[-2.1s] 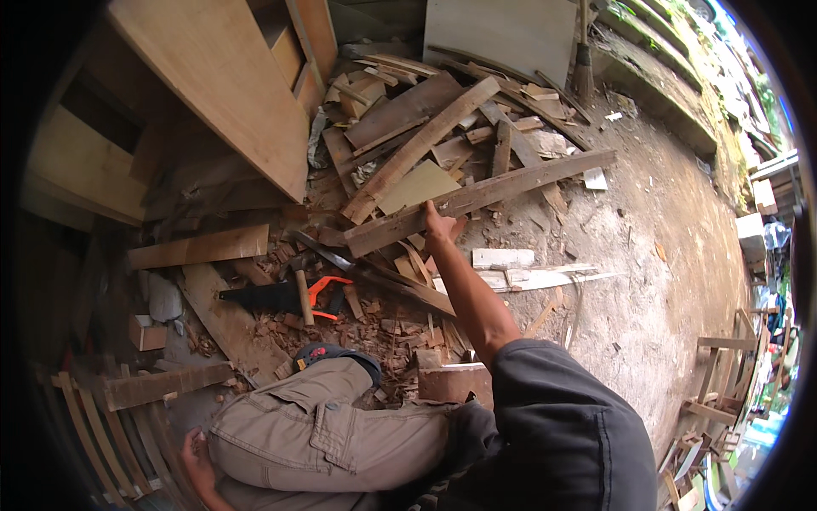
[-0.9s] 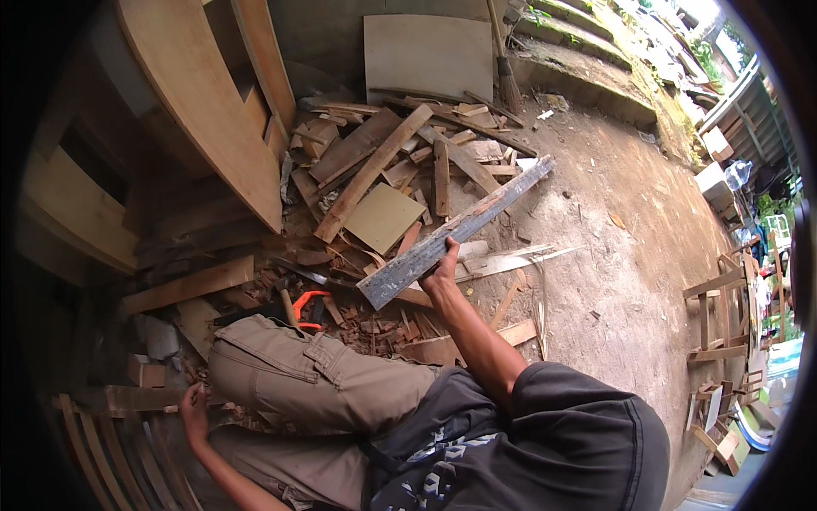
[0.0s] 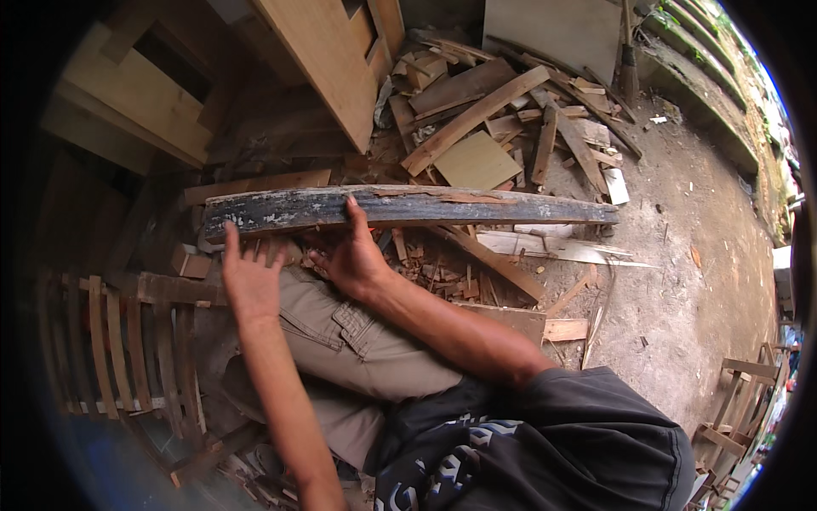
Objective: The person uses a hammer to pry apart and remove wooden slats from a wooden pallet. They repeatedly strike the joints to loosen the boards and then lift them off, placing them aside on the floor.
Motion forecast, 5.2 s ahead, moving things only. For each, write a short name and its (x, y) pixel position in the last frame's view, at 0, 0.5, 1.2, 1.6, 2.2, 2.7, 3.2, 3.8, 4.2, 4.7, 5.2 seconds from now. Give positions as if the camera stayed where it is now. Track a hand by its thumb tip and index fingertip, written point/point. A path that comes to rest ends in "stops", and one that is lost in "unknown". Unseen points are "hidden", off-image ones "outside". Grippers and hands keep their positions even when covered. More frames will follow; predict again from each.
long wooden plank with peeling dark paint: (415, 207) (418, 227) (384, 230) (276, 249) (239, 394) (257, 379) (253, 410) (266, 457) (253, 458) (243, 489) (250, 482)
hammer with wooden handle: (398, 241) (398, 241) (398, 241) (398, 241) (398, 241) (398, 241) (347, 253) (243, 278) (157, 302) (206, 392) (218, 467)
left hand: (226, 223)/(247, 216) (235, 245)/(254, 238) (212, 260)/(238, 246) (121, 367)/(139, 336) outside/(190, 508) outside outside outside/(252, 510) outside/(245, 506) outside outside
right hand: (355, 198)/(318, 206) (519, 257)/(517, 270) (549, 214)/(533, 213) (505, 157)/(487, 148) (300, 258)/(296, 266) (292, 275)/(299, 289) (376, 240)/(358, 219) (272, 148)/(266, 140) (153, 292)/(171, 290) (200, 386)/(222, 379) (224, 477)/(234, 458)

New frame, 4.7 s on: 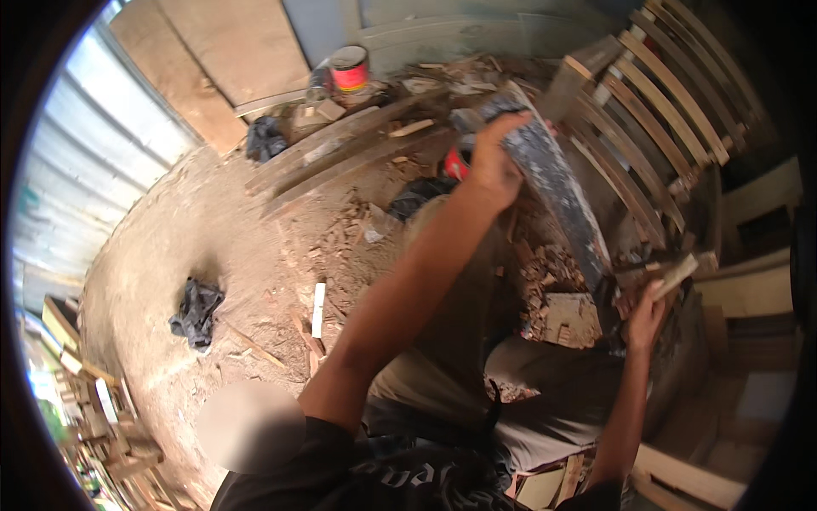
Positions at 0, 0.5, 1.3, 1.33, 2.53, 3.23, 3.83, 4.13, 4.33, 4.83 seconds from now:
long wooden plank with peeling dark paint: (572, 211) (560, 211) (540, 194) (539, 193) hidden (522, 179) (520, 187) (532, 200) stops
hammer with wooden handle: (654, 291) (631, 236) (634, 213) (634, 209) (630, 129) (629, 117) (627, 303) (646, 252) (631, 166) (557, 99)
left hand: (514, 111)/(529, 114) (498, 109)/(519, 115) (494, 112)/(508, 120) (494, 112)/(508, 119) (461, 93)/(509, 90) (455, 91)/(502, 90) (431, 76)/(472, 94) (425, 77)/(473, 95) (429, 80)/(474, 83) (440, 86)/(471, 85)
right hand: (654, 275)/(637, 293) (608, 223)/(597, 238) (620, 191)/(594, 205) (624, 189)/(597, 202) (517, 96)/(513, 127) (553, 69)/(541, 105) (658, 291)/(631, 308) (635, 209)/(631, 253) (571, 109)/(577, 160) (498, 34)/(511, 80)

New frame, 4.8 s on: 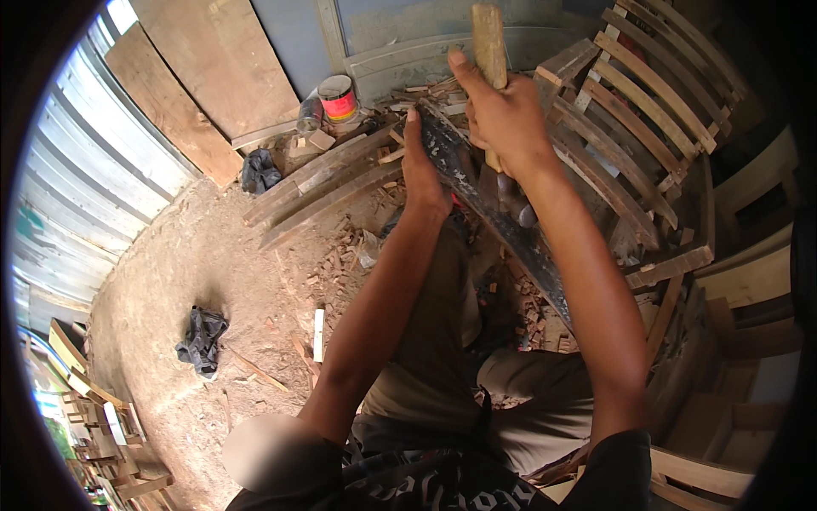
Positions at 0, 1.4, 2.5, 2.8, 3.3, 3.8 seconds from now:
long wooden plank with peeling dark paint: (504, 220) (487, 209) (514, 239) (517, 249) (515, 244) (519, 239)
hammer with wooden handle: (495, 115) (578, 187) (590, 237) (591, 266) (582, 296) (579, 319)
left hand: (409, 114)/(442, 109) (398, 116)/(434, 113) (393, 108)/(428, 111) (394, 108)/(437, 106) (390, 113)/(436, 114) (399, 109)/(442, 108)
right hand: (452, 57)/(471, 100) (560, 145)/(560, 182) (577, 211)/(562, 228) (582, 232)/(567, 239) (566, 270)/(572, 281) (558, 306)/(567, 317)

